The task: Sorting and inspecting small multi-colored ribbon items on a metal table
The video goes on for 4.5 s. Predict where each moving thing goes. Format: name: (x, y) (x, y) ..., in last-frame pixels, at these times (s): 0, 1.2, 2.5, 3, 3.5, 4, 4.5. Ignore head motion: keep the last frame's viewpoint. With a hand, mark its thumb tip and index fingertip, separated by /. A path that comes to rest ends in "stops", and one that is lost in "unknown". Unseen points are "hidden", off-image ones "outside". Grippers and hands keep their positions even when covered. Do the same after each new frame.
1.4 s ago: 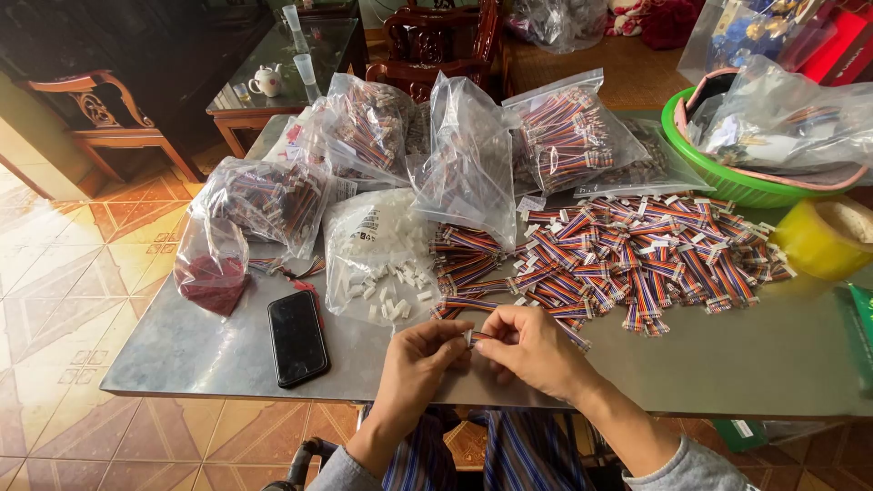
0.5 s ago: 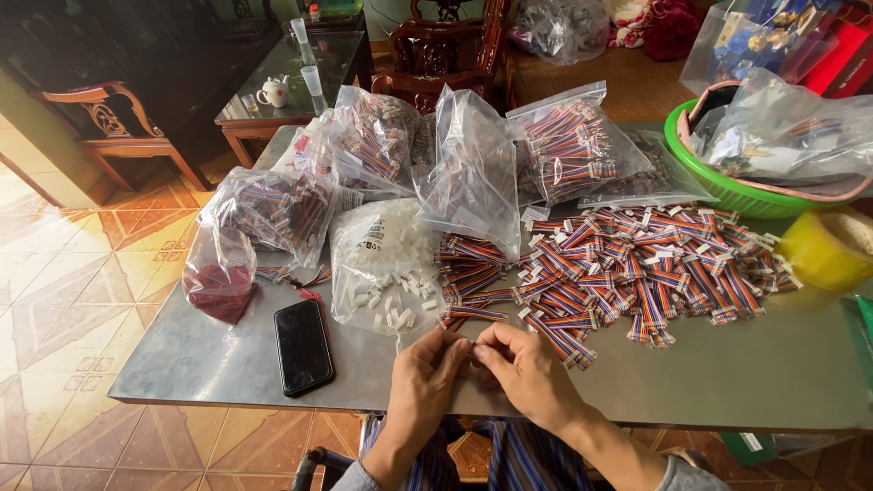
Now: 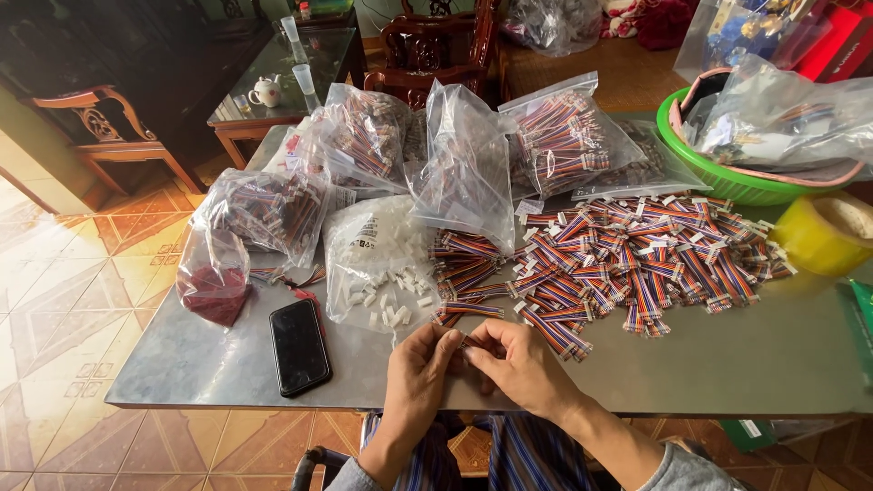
multi-colored ribbon cable: hidden (480, 303) (496, 355) (482, 388) (492, 390) (478, 352) (485, 352)
left hand: (457, 332)/(456, 357) (444, 312)/(457, 301) (492, 383)/(474, 353) (482, 355)/(473, 362) (487, 362)/(477, 367) (473, 346)/(465, 348) (421, 295)/(418, 297)
right hand: (467, 351)/(470, 363) (537, 342)/(542, 315) (491, 345)/(493, 341) (470, 368)/(474, 379) (477, 372)/(487, 387) (475, 350)/(480, 366) (480, 345)/(483, 357)

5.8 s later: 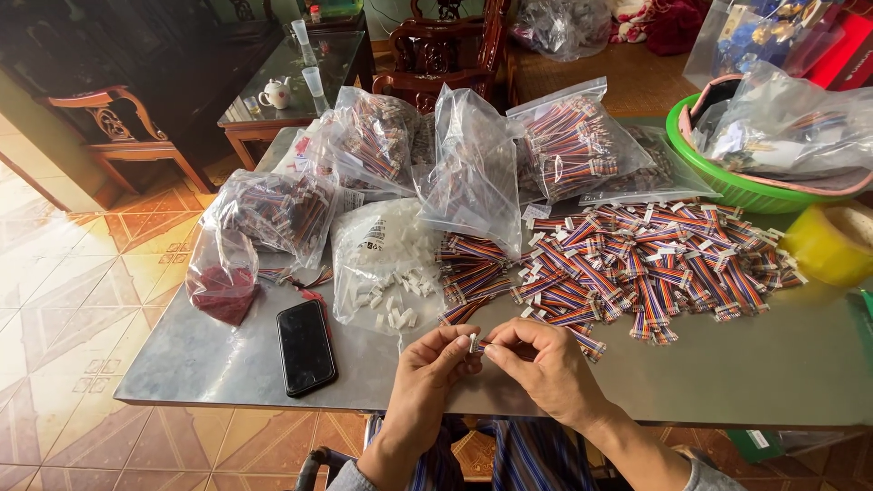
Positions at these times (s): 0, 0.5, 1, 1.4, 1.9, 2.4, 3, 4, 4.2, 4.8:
multi-colored ribbon cable: (487, 346) (493, 357) (490, 350) (491, 350) (496, 353) (495, 352) (480, 352) (475, 351) (490, 343) (548, 259)
left hand: (468, 339)/(477, 333) (475, 348)/(485, 339) (472, 352)/(479, 341) (474, 352)/(484, 343) (477, 354)/(487, 342) (476, 352)/(484, 341) (471, 341)/(472, 364) (467, 338)/(468, 363) (475, 340)/(476, 363) (481, 348)/(479, 331)
right hand: (488, 348)/(490, 358) (494, 351)/(501, 370) (490, 351)/(492, 358) (491, 354)/(496, 364) (492, 357)/(501, 368) (487, 356)/(495, 364) (480, 351)/(479, 364) (473, 354)/(490, 376) (483, 348)/(483, 360) (551, 271)/(548, 261)

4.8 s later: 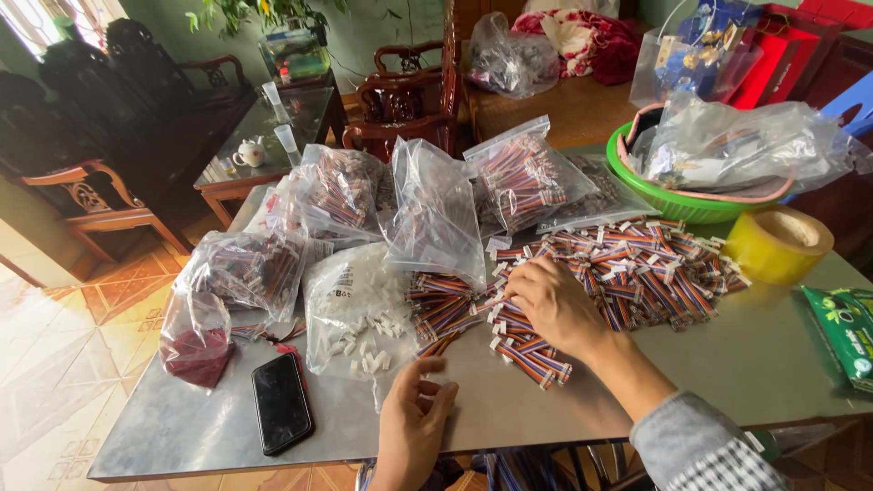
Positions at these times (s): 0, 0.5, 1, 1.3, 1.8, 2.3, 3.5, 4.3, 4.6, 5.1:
multi-colored ribbon cable: hidden (424, 362) (432, 380) (463, 378) (468, 392) (465, 422) (456, 390) (461, 376) (450, 385) (451, 387)
left hand: (450, 386)/(448, 369) (405, 387)/(410, 381) (434, 409)/(427, 385) (459, 406)/(446, 377) (469, 418)/(453, 379) (457, 398)/(456, 390) (387, 365)/(381, 367) (428, 382)/(438, 378) (427, 376)/(435, 370) (433, 379)/(439, 376)
right hand: (512, 302)/(507, 293) (509, 360)/(501, 338) (570, 335)/(549, 327) (453, 409)/(451, 409) (459, 397)/(461, 402) (452, 406)/(458, 420) (450, 385)/(451, 397) (461, 378)/(464, 392) (453, 387)/(447, 394) (452, 389)/(452, 399)

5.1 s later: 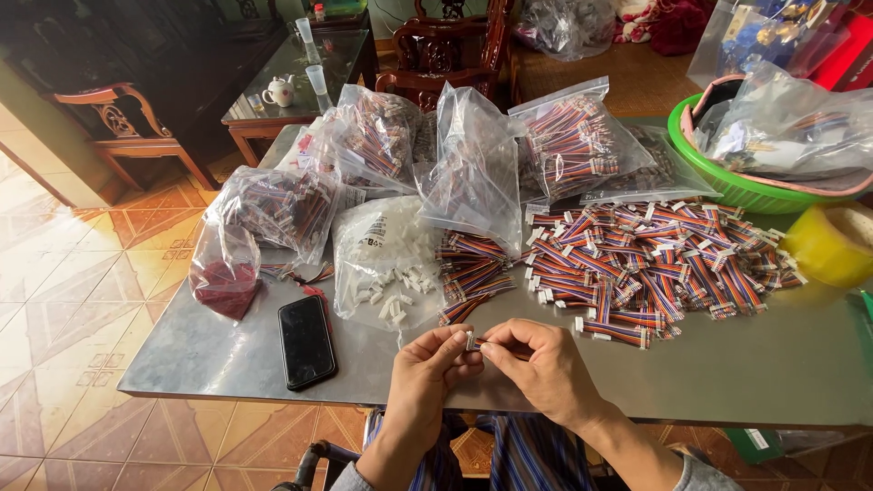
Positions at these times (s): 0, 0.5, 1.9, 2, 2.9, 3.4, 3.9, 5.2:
multi-colored ribbon cable: (484, 345) (494, 352) (489, 350) (484, 351) (483, 348) (480, 348) (562, 301) hidden
small white plastic connector: (469, 340) (479, 347) (474, 348) (472, 349) hidden hidden (551, 294) hidden
left hand: (463, 335)/(469, 333) (473, 349)/(480, 336) (471, 352)/(476, 340) (467, 355)/(478, 343) (468, 335)/(467, 360) (467, 336)/(467, 360) (450, 318)/(450, 300) (490, 346)/(483, 340)
right hand: (485, 347)/(484, 357) (493, 348)/(497, 365) (484, 351)/(485, 359) (484, 354)/(485, 368) (477, 348)/(481, 364) (475, 353)/(480, 369) (542, 306)/(548, 293) (498, 320)/(495, 332)

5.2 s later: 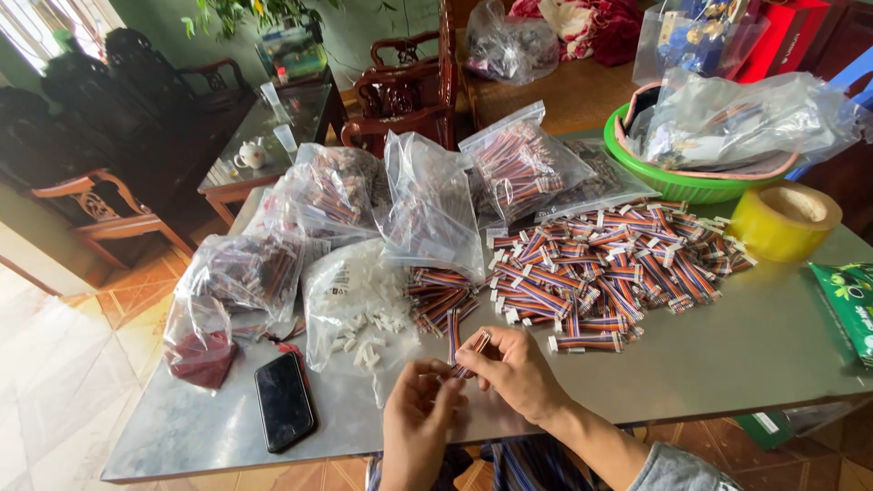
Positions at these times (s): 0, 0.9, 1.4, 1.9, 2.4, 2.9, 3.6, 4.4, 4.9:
multi-colored ribbon cable: (472, 355) (458, 366) (452, 403) (453, 404) (456, 405) (466, 409) (443, 369) stops
left hand: (457, 380)/(451, 375) (461, 393)/(466, 406) (449, 379)/(447, 381) (448, 383)/(441, 392) (445, 378)/(448, 377) (454, 379)/(447, 388) (421, 370)/(406, 345) (435, 380)/(433, 372) (424, 365)/(434, 352)
right hand: (456, 354)/(457, 366) (447, 377)/(454, 380) (439, 388)/(446, 398) (437, 390)/(449, 403) (441, 387)/(456, 405) (452, 393)/(471, 403) (446, 371)/(449, 385) (449, 370)/(445, 379) (446, 370)/(443, 378)

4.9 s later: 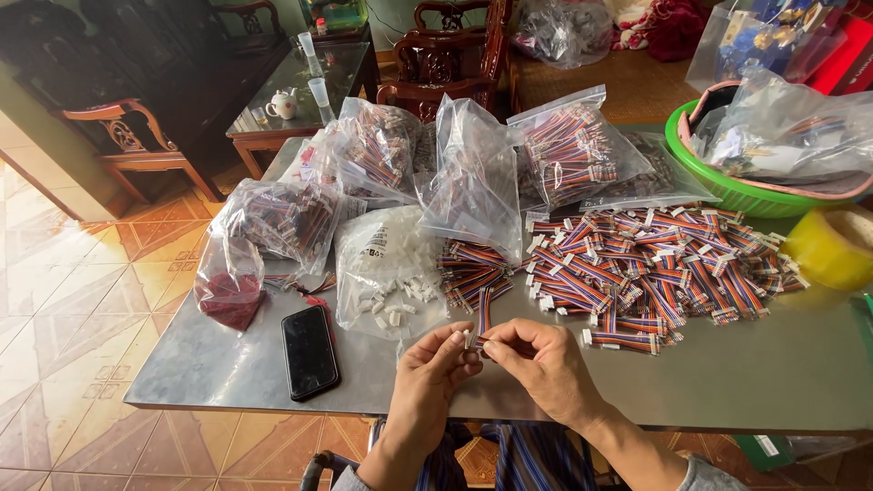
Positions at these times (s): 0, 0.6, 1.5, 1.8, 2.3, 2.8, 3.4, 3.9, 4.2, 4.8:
left hand: (460, 336)/(471, 325) (465, 341)/(477, 332) (472, 352)/(480, 341) (470, 354)/(480, 344) (464, 341)/(477, 335) (469, 345)/(475, 359) (473, 348)/(478, 363) (470, 342)/(472, 362) (471, 341)/(472, 364) (487, 340)/(474, 332)
right hand: (487, 345)/(482, 352) (488, 347)/(489, 361) (487, 350)/(492, 367) (485, 355)/(493, 369) (482, 351)/(489, 366) (479, 359)/(481, 367) (479, 354)/(480, 366) (473, 352)/(482, 370) (476, 355)/(483, 374) (517, 334)/(516, 333)

